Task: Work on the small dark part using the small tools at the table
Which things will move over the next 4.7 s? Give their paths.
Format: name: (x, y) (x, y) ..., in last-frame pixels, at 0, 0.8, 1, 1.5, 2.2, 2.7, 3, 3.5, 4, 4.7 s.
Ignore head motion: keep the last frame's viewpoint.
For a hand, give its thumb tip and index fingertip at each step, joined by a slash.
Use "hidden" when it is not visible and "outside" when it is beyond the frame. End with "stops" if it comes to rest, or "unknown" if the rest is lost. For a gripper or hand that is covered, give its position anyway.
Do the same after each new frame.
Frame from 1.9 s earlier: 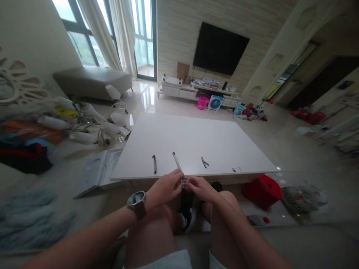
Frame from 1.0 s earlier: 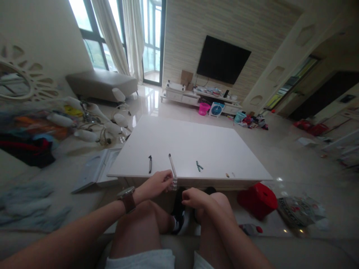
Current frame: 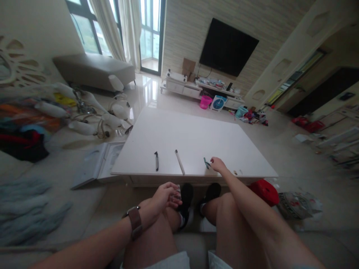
small clear plastic holder: (177, 191) (175, 190) (172, 188) (170, 185) stops
small dark ink cartridge: (208, 167) (206, 152) (194, 155) (173, 168) (177, 167) (176, 168) (175, 171) (176, 173) (175, 175) (170, 182)
left hand: (178, 194)/(177, 189) (173, 196)/(176, 184) (170, 183)/(173, 182) (166, 180)/(171, 178) (165, 181)/(169, 182) stops
right hand: (212, 164)/(211, 162) (207, 155)/(206, 152) (192, 157)/(193, 155) (172, 168)/(173, 167) (177, 169)/(177, 169) (177, 170)/(176, 167) (177, 172)/(177, 172) (178, 174)/(176, 173) (178, 175)/(175, 174) (173, 183)/(170, 184)

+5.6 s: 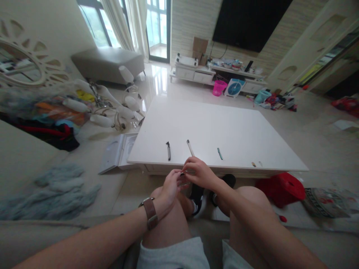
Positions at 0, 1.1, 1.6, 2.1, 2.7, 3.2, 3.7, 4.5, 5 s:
small dark ink cartridge: (221, 157) (221, 157) (221, 157) (221, 157) (221, 157) (221, 157) (219, 156) (183, 176) (184, 175)
right hand: (187, 173)/(183, 175) (187, 174)/(184, 176) (186, 174)/(183, 176) (186, 174)/(184, 177) (212, 149)/(211, 150) (219, 158)/(222, 156) (217, 158)/(221, 159) (190, 173)/(189, 175) (187, 176)/(185, 179)

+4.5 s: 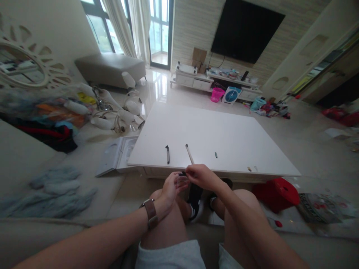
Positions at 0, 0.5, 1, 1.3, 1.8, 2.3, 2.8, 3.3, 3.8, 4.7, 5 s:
small dark ink cartridge: (186, 173) (185, 174) (185, 175) (184, 176) (193, 160) (195, 160) (192, 160) (187, 171) (185, 173) (184, 176) (184, 176)
right hand: (189, 176)/(188, 178) (186, 179)/(184, 181) (184, 178)/(183, 181) (183, 180)/(182, 182) (192, 159)/(193, 156) (191, 160)/(194, 157) (190, 164)/(189, 162) (184, 171)/(183, 173) (182, 174)/(182, 176) stops

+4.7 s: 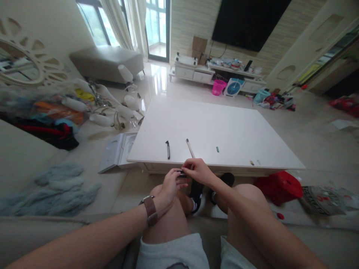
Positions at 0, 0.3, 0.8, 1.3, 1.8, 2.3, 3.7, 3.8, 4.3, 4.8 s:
small clear plastic holder: (182, 176) (182, 175) (182, 174) (183, 174) (183, 175) (183, 176) (177, 165) (177, 165) (179, 166) (180, 166)
small dark ink cartridge: (182, 176) (182, 176) (182, 176) (183, 176) (183, 177) (183, 178) (177, 167) (177, 167) (178, 168) (180, 168)
small dark ink cartridge: (182, 172) (182, 172) (182, 172) (184, 172) (184, 172) (184, 173) (178, 163) (178, 163) (179, 163) (181, 164)
small dark ink cartridge: (217, 149) (217, 149) (215, 148) (214, 148) (214, 149) (211, 149) (185, 156) (186, 155) (187, 154) (186, 151)
left hand: (181, 173)/(182, 171) (181, 173)/(182, 171) (181, 173)/(182, 172) (182, 174)/(182, 172) (182, 174)/(183, 172) (182, 174)/(183, 173) (174, 163)/(178, 162) stops
right hand: (183, 169)/(182, 171) (183, 170)/(182, 172) (213, 147)/(212, 145) (215, 152)/(213, 151) (216, 153)/(215, 151) (213, 152)/(211, 151) (187, 158)/(187, 160) (188, 157)/(189, 159) (191, 156)/(186, 157) (189, 154)/(182, 153)

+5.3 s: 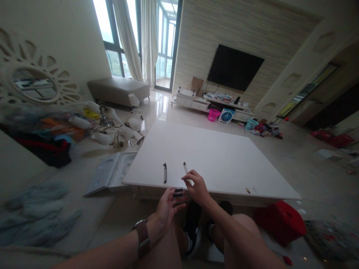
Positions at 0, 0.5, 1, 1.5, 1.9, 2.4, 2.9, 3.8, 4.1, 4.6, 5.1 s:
small clear plastic holder: (178, 193) (179, 194) (180, 193) (179, 193) (180, 193) (179, 192) (179, 194) (174, 198) (174, 199) (177, 198) (177, 201)
small dark ink cartridge: (178, 195) (178, 196) (179, 195) (179, 196) (179, 195) (179, 194) (179, 196) (174, 200) (174, 203) (179, 202) (177, 203)
small dark ink cartridge: (178, 191) (179, 192) (180, 190) (180, 191) (180, 191) (179, 190) (179, 191) (174, 197) (174, 199) stops
small dark ink cartridge: (184, 179) (185, 178) (188, 177) (184, 178) (182, 178) (181, 180) (179, 185) (176, 193) (176, 194) (176, 194) hidden
left hand: (176, 190)/(178, 189) (176, 191)/(180, 190) (177, 189)/(180, 190) (177, 190)/(181, 190) (177, 190)/(180, 190) (176, 189)/(180, 189) (176, 190)/(180, 189) (176, 192)/(180, 193) (176, 192)/(179, 193) (181, 200)/(178, 194) (184, 206)/(179, 197)
right hand: (186, 180)/(181, 180) (187, 179)/(183, 180) (187, 178)/(186, 179) (186, 178)/(184, 177) (185, 178)/(181, 179) (183, 181)/(179, 181) (181, 185)/(181, 187) (179, 200)/(179, 202) (178, 202)/(178, 203) (180, 189)/(177, 190) (177, 192)/(175, 195)

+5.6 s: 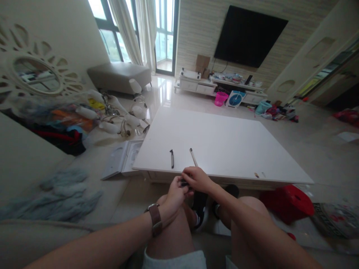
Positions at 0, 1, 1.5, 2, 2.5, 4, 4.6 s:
small dark ink cartridge: (184, 185) (184, 193) (185, 193) (185, 193) (185, 192) stops

